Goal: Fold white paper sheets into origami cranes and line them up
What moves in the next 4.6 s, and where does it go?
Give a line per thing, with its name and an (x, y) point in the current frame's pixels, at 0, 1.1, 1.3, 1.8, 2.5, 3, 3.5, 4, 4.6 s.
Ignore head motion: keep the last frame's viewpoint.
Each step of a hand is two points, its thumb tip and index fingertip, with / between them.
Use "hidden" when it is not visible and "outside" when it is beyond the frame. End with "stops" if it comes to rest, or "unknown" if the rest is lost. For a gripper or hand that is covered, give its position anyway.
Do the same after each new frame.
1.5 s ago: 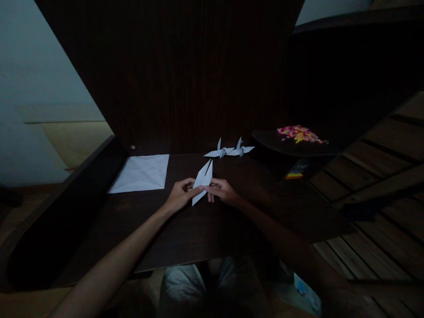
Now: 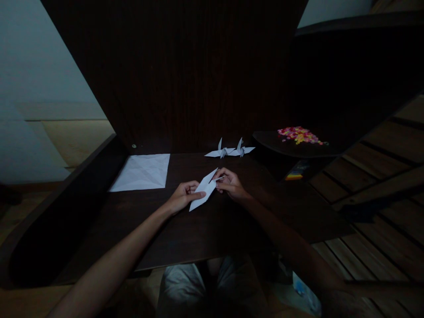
left hand: (208, 195)/(204, 193) (207, 194)/(202, 196) (205, 191)/(203, 192) (203, 186)/(204, 186) (202, 185)/(193, 175) (204, 189)/(200, 188) (204, 189)/(203, 191) (205, 189)/(201, 192) (202, 187)/(199, 192)
right hand: (215, 186)/(217, 179) (212, 183)/(215, 176) (215, 176)/(214, 176) (208, 181)/(206, 181) (208, 185)/(211, 180) (206, 187)/(204, 186) (206, 186)/(206, 185) stops

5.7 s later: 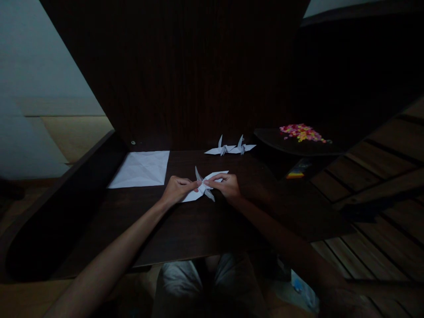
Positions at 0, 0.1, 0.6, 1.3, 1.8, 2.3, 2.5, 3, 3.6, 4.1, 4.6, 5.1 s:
white paper crane: (203, 185) (203, 184) (203, 180) (203, 175) (201, 175) (201, 178) (200, 179) (201, 178) (245, 160) stops
left hand: (200, 183)/(198, 190) (199, 182)/(198, 188) (200, 185)/(196, 182) (192, 176)/(193, 170) (188, 176)/(191, 172) (184, 171)/(184, 179) (180, 168)/(180, 177) (171, 166)/(172, 174) (175, 167)/(175, 175) stops
right hand: (205, 182)/(208, 181) (206, 181)/(209, 178) (207, 181)/(209, 173) (214, 172)/(213, 167) (217, 170)/(216, 168) (219, 173)/(217, 175) (204, 181)/(210, 181) (204, 178)/(206, 180) (248, 161)/(249, 162) (244, 157)/(249, 158) (243, 165)/(247, 167) (242, 163)/(246, 165)

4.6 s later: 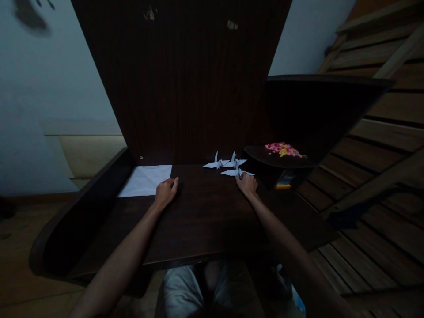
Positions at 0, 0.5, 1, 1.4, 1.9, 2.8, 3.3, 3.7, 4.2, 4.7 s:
right hand: (237, 177)/(240, 179) (236, 175)/(240, 177) (240, 172)/(241, 174) (242, 173)/(243, 176) (241, 172)/(241, 174) (241, 165)/(246, 170) (236, 158)/(238, 157) (236, 159)/(236, 157) (237, 153)/(238, 154) (239, 173)/(244, 172)

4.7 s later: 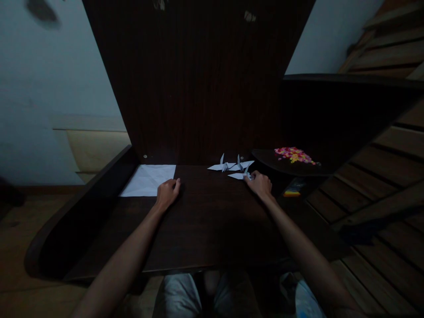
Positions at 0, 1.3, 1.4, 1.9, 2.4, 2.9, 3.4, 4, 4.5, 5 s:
white square paper sheet: (150, 180) (150, 180) (150, 180) (150, 180) (149, 178) (162, 171) (206, 191) (209, 193) (197, 199) (195, 198)
left hand: (179, 180)/(178, 187) (170, 185)/(164, 185) (170, 184)/(164, 187) (170, 186)/(164, 186) (162, 186)/(161, 181) (173, 177)/(172, 174) (218, 219)/(217, 209) (206, 209)/(202, 194) (191, 187)/(187, 178) (190, 194)/(180, 177)
right hand: (245, 177)/(250, 177) (245, 177)/(253, 175) (244, 179)/(250, 178) (218, 194)/(220, 194) (219, 196)/(219, 196) (216, 193)/(216, 193) (216, 194)/(216, 188) (216, 188)/(213, 185) (201, 209)/(197, 196) (201, 210)/(200, 192)

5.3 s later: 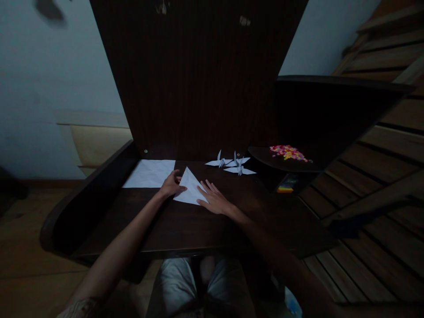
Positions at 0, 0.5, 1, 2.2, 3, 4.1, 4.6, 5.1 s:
white square paper sheet: (191, 189) (196, 190) (198, 192) (201, 194) (198, 189) stops
left hand: (187, 188)/(181, 170) (189, 191)/(188, 174) (189, 189)/(188, 169) (195, 196)/(196, 176) (194, 186)/(196, 180) (200, 194)/(200, 182) stops
right hand: (197, 202)/(196, 187) (202, 192)/(202, 177) (204, 188)/(203, 185) (203, 192)/(203, 177) (208, 183)/(206, 181) (209, 178)/(208, 178) stops

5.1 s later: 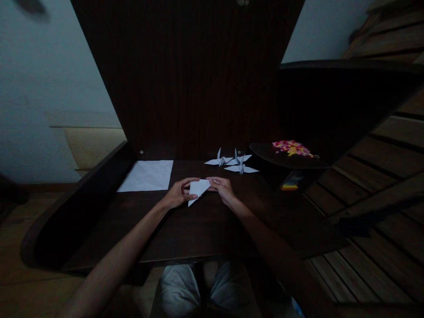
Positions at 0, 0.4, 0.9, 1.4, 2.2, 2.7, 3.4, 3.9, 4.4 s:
white square paper sheet: (197, 188) (196, 186) (196, 187) (196, 185) (199, 186) (191, 184) (197, 179) (199, 184) (198, 182)
left hand: (199, 198)/(199, 180) (197, 196)/(197, 178) (197, 197)/(197, 178) (196, 191)/(195, 174) (194, 185)/(193, 186) (189, 179)/(188, 183) (188, 181)/(184, 185) (191, 192)/(186, 192) (194, 190)/(193, 179)
right hand: (208, 180)/(207, 179) (208, 181)/(207, 179) (206, 184)/(207, 180) (208, 184)/(207, 179) (209, 180)/(210, 179) (204, 189)/(202, 184) (210, 178)/(209, 183) (213, 176)/(213, 179) (213, 176)/(215, 181)

